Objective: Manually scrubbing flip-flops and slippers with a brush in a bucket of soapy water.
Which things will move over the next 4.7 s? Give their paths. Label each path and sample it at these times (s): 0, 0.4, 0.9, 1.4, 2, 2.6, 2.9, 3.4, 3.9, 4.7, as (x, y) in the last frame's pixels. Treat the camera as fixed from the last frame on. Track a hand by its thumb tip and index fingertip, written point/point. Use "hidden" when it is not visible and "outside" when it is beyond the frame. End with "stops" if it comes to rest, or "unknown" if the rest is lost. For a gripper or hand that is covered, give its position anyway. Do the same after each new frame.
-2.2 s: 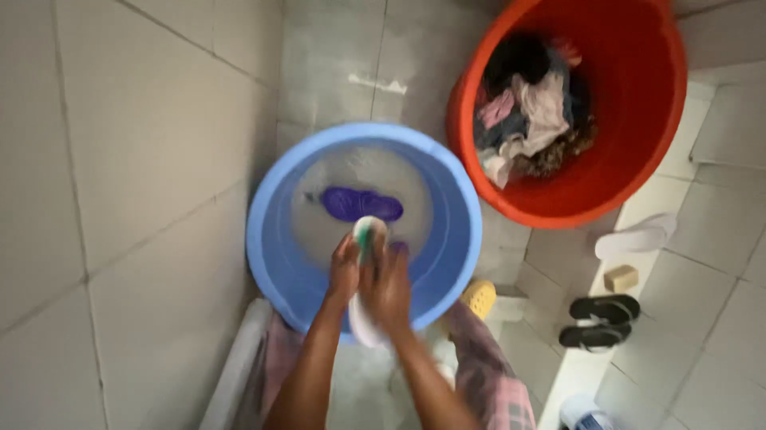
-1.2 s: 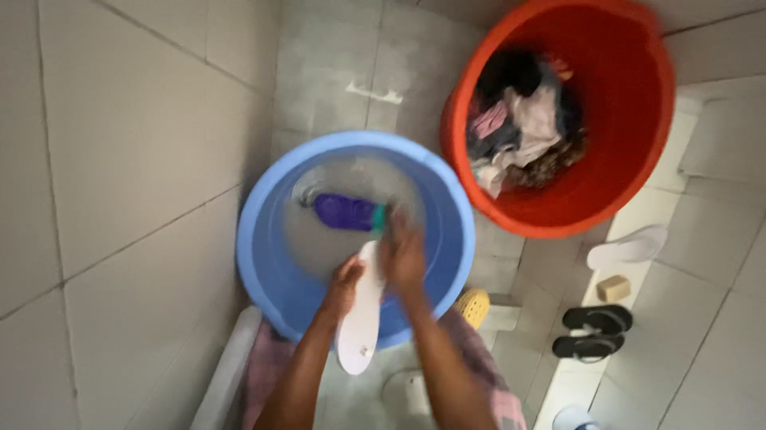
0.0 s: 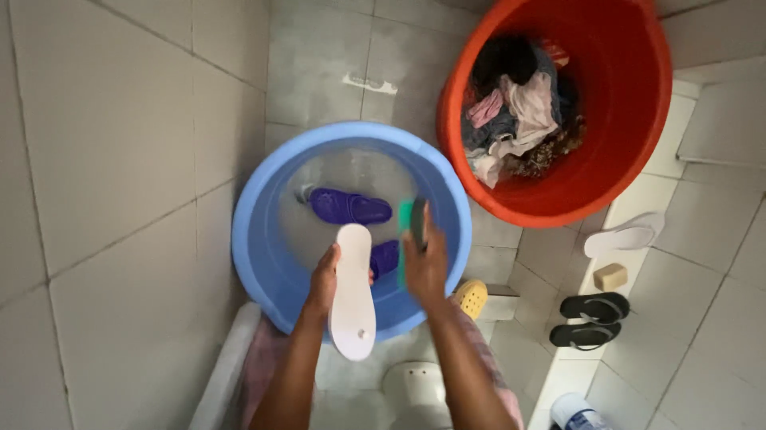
white flip-flop: (352, 291) (364, 286) (369, 291) (363, 289) (347, 277) (348, 265) (365, 294) (363, 274) (352, 259) (337, 246)
green-bristled scrub brush: (413, 236) (396, 186) (384, 180) (366, 199) (364, 321) (352, 305) (353, 213) (378, 264) (380, 258) (390, 276)
left hand: (338, 247)/(363, 248) (358, 253)/(372, 253) (356, 252)/(372, 256) (343, 249)/(363, 249) (320, 237)/(340, 250) (331, 238)/(345, 240) (351, 248)/(364, 249) (354, 255)/(354, 254) (352, 258)/(366, 259) (339, 241)/(347, 245)
right hand: (401, 233)/(420, 205) (387, 203)/(405, 177) (373, 204)/(390, 177) (359, 208)/(379, 181) (355, 329)/(369, 293) (345, 305)/(362, 268) (349, 200)/(358, 172) (375, 253)/(375, 244) (373, 262)/(380, 244) (373, 288)/(414, 263)

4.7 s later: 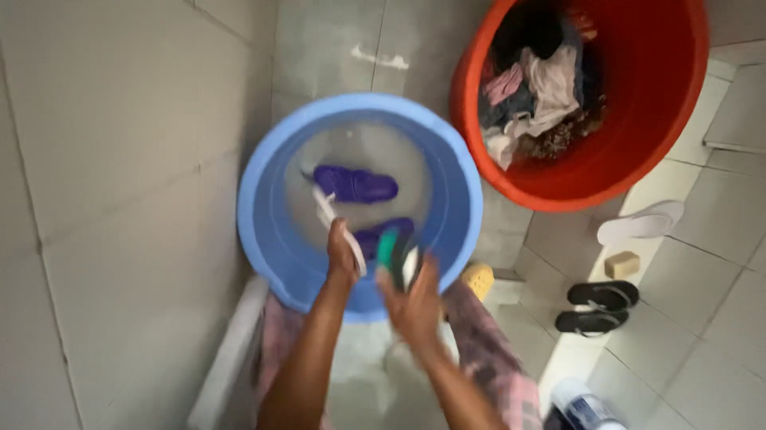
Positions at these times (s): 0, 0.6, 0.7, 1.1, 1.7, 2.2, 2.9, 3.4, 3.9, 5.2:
white flip-flop: (343, 232) (356, 220) (372, 218) (364, 244) (362, 238) (357, 222) (385, 254) (357, 283) (344, 256) (354, 260)
green-bristled scrub brush: (399, 263) (365, 275) (370, 278) (395, 176) (408, 172) (358, 269) (388, 200) (372, 242) (400, 260) (364, 242)
left hand: (346, 227)/(354, 230) (358, 238)/(351, 224) (359, 234)/(359, 227) (349, 237)/(350, 233) (351, 234)/(356, 240) (347, 238)/(361, 255) (368, 253)/(371, 243) (343, 240)/(370, 233) (331, 233)/(351, 239) (344, 230)/(344, 229)
right hand: (381, 275)/(424, 250) (348, 281)/(373, 257) (354, 277)/(381, 257) (380, 185)/(397, 174) (392, 175)/(411, 161) (344, 279)/(375, 254) (374, 222)/(377, 191) (354, 248)/(362, 224) (394, 268)/(416, 243) (354, 233)/(373, 204)

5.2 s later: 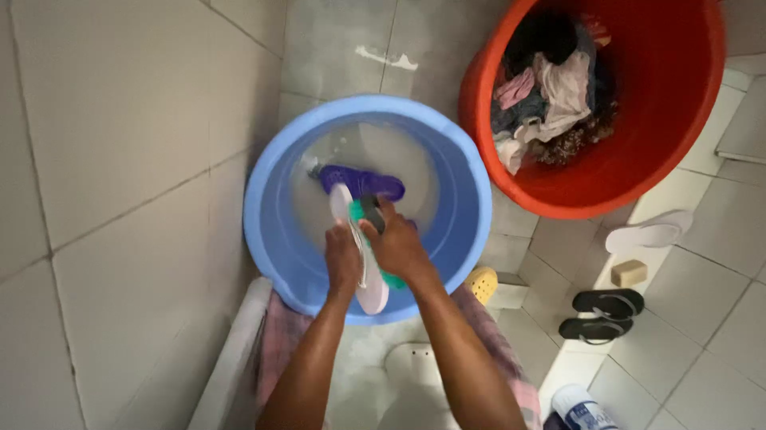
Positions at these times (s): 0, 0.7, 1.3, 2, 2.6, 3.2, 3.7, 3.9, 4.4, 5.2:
white flip-flop: (360, 251) (364, 225) (366, 283) (371, 281) (372, 282) (371, 283) (361, 282) (374, 292) (366, 278) (362, 263)
green-bristled scrub brush: (373, 234) (373, 239) (374, 232) (398, 188) (395, 183) (395, 188) (376, 255) (391, 161) (381, 261) (396, 295)
left hand: (352, 221)/(352, 219) (350, 223)/(372, 220) (354, 231)/(371, 231) (361, 241)/(371, 235) (366, 244)/(376, 252) (365, 240)/(377, 239) (356, 235)/(367, 229) (371, 249)/(389, 250) (355, 232)/(379, 232) (334, 220)/(370, 217)
right hand: (364, 225)/(384, 196) (373, 240)/(392, 208) (365, 230)/(386, 197) (377, 212)/(400, 184) (377, 218)/(396, 190) (381, 208)/(399, 181) (372, 229)/(393, 206) (383, 175)/(399, 147) (380, 258)/(399, 226) (396, 285)/(398, 269)

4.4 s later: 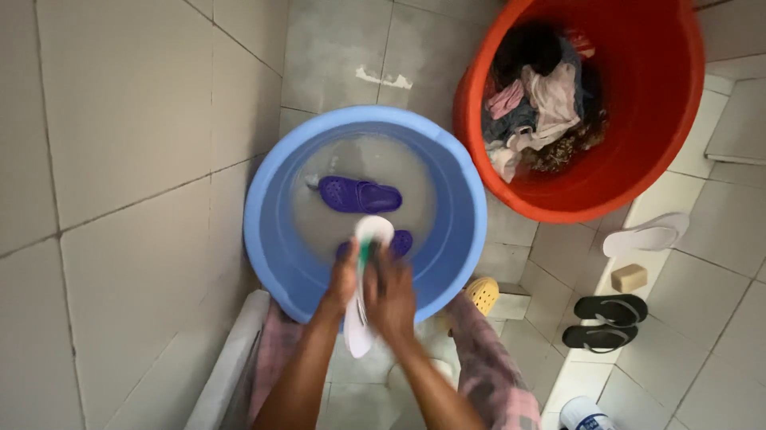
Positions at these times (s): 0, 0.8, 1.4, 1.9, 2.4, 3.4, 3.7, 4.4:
white flip-flop: (361, 289) (356, 273) (361, 249) (358, 235) (359, 230) (358, 237) (355, 233) (361, 250)
green-bristled scrub brush: (373, 268) (390, 304) (390, 263) (397, 263) (377, 262) (373, 194) (375, 196) (373, 189)
left hand: (350, 244)/(374, 243) (328, 230)/(364, 228) (376, 287)/(361, 224) (360, 262)/(355, 229) (357, 242)/(372, 241) (349, 233)/(367, 227) (349, 228)/(365, 226) (357, 239)/(368, 255)
right hand: (372, 265)/(390, 232) (390, 293)/(392, 279) (399, 246)/(377, 248) (396, 277)/(406, 249) (368, 272)/(386, 242) (362, 218)/(375, 189) (367, 215)/(381, 187) (370, 193)/(382, 166)

